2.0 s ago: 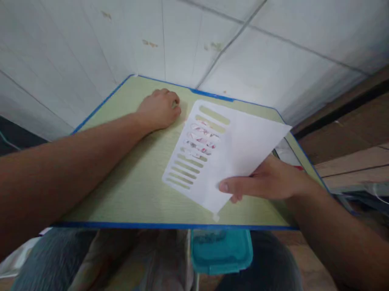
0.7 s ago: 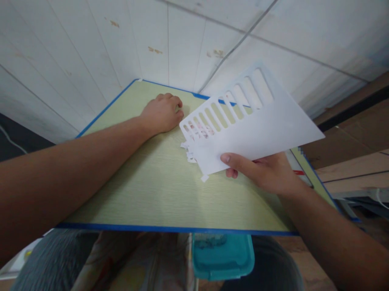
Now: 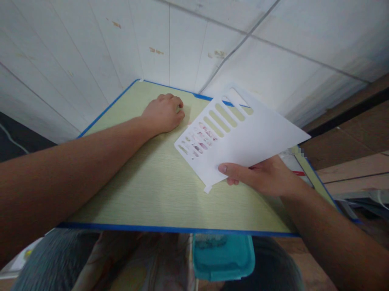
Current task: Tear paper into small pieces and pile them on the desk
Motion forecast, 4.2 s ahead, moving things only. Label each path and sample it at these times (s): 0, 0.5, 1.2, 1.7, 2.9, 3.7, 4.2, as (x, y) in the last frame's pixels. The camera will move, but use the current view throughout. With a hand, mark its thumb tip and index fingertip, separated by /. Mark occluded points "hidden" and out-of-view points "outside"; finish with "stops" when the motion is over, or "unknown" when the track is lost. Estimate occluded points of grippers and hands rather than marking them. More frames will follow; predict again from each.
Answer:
white slotted plastic board: (236, 140) (224, 153) (219, 164) (216, 170) (263, 118) (239, 127) (236, 132)
small paper scrap: (207, 189) (216, 217) (219, 228) (222, 235) hidden hidden hidden
small paper scrap: hidden hidden hidden hidden hidden (190, 161) (190, 175)
right hand: (211, 173)/(231, 179) (216, 193)/(230, 193) (216, 202)/(226, 198) (218, 212)/(227, 206) (232, 137)/(236, 160) (205, 152)/(219, 170) (204, 155)/(218, 172)

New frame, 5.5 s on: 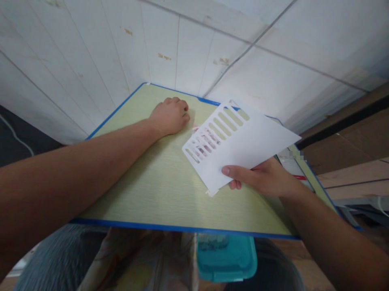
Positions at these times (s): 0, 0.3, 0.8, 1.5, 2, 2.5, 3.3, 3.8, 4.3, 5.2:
white slotted plastic board: (235, 145) (230, 151) (221, 171) (221, 172) (221, 172) (220, 172) (259, 120) (248, 127) (247, 128) (239, 133)
small paper scrap: (210, 193) (211, 202) (219, 229) (223, 233) (224, 233) hidden hidden hidden hidden hidden
right hand: (215, 174)/(232, 182) (217, 182)/(231, 187) (222, 215)/(228, 204) (221, 211)/(232, 206) (223, 215)/(231, 208) (223, 216)/(229, 206) (228, 137)/(238, 153) (221, 148)/(229, 164) (221, 149)/(229, 168) (214, 155)/(225, 175)

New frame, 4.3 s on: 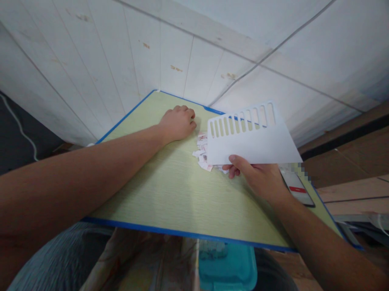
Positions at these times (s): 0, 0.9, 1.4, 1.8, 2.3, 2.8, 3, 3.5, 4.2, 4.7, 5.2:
white slotted plastic board: (252, 139) (245, 143) (240, 145) (240, 151) (232, 160) (225, 175) (227, 172) (224, 186) (292, 129) (281, 163) (279, 167)
small paper scrap: hidden (200, 171) (199, 174) (207, 191) (214, 214) (226, 233) (228, 235) (234, 248) hidden hidden hidden
left hand: (193, 122)/(194, 120) (193, 122)/(194, 120) (193, 122)/(193, 120) (193, 122)/(194, 119) (193, 123)/(194, 119) (192, 123)/(194, 118) (192, 123)/(194, 119) (192, 122)/(194, 119) (190, 120)/(191, 117) (173, 131)/(171, 125) (171, 133)/(172, 129)
right hand: (227, 157)/(233, 176) (220, 163)/(229, 182) (218, 167)/(231, 187) (219, 174)/(232, 188) (222, 190)/(234, 196) (229, 207)/(232, 202) (231, 204)/(233, 200) (233, 213)/(238, 215) (260, 140)/(262, 147) (257, 164)/(256, 171) (260, 168)/(250, 180)

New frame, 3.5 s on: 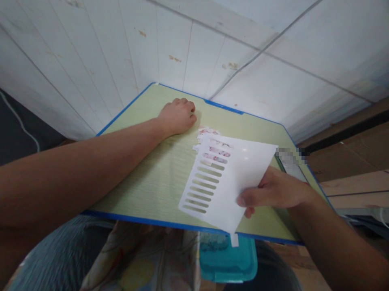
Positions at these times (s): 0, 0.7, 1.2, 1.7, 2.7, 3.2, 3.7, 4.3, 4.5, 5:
white slotted plastic board: (225, 179) (297, 120) (284, 156) (281, 160) (284, 184) (288, 186) (291, 194) (288, 164) (263, 148) (255, 145)
small paper scrap: hidden hidden hidden (235, 160) (230, 203) (232, 207) (236, 229) hidden hidden hidden
left hand: (192, 115)/(194, 113) (190, 114)/(191, 111) (172, 124)/(171, 119) (171, 127)/(172, 123) (175, 125)/(175, 120) (174, 125)/(174, 122) (180, 112)/(180, 106) (180, 112)/(180, 108) (179, 113)/(181, 109) (179, 115)/(182, 111)
right hand: (234, 206)/(239, 208) (262, 132)/(264, 140) (258, 158)/(257, 164) (262, 161)/(252, 174) (260, 194)/(263, 204) (264, 199)/(263, 208) (274, 207)/(275, 213) (257, 170)/(253, 180) (236, 157)/(231, 168) (231, 155)/(229, 166)

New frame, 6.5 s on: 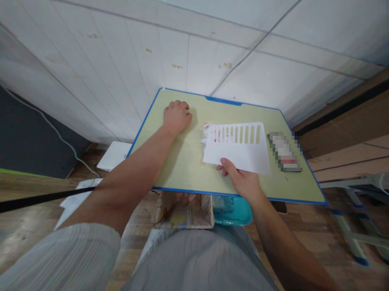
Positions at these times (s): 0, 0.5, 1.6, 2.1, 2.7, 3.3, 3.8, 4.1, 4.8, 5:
white slotted plastic board: (237, 147) (239, 150) (226, 161) (252, 144) (235, 135) (236, 137) (237, 139) (240, 143) (247, 144) (249, 146)
small paper scrap: hidden hidden hidden hidden hidden (205, 151) (205, 159) (207, 160) (212, 162) (213, 161)
left hand: (187, 115)/(190, 110) (188, 114)/(189, 109) (187, 115)/(189, 111) (189, 124)/(188, 114) stops
right hand: (221, 158)/(224, 176) (222, 162)/(228, 180) (213, 176)/(220, 187) (232, 150)/(231, 162) (221, 148)/(224, 157) (220, 148)/(221, 158) (224, 153)/(225, 164) (226, 156)/(227, 169) (231, 157)/(232, 169) (233, 157)/(234, 171)

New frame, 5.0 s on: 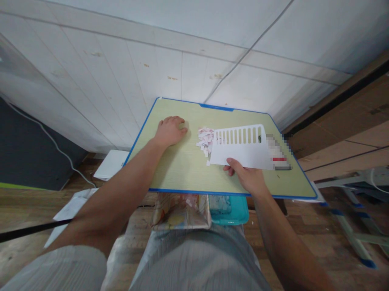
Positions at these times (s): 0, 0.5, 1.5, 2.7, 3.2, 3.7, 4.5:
white slotted plastic board: (241, 147) (237, 148) (249, 156) (244, 162) (259, 151) (238, 141) (242, 150)
small paper scrap: (208, 163) (207, 164) (217, 177) (224, 193) hidden hidden hidden
small paper scrap: hidden hidden hidden hidden hidden (206, 155) (209, 168)
right hand: (227, 158)/(229, 172) (224, 159)/(231, 177) (234, 168)/(238, 178) (237, 176)/(241, 177) (244, 160)/(246, 165) (223, 151)/(223, 164) (227, 160)/(228, 172)

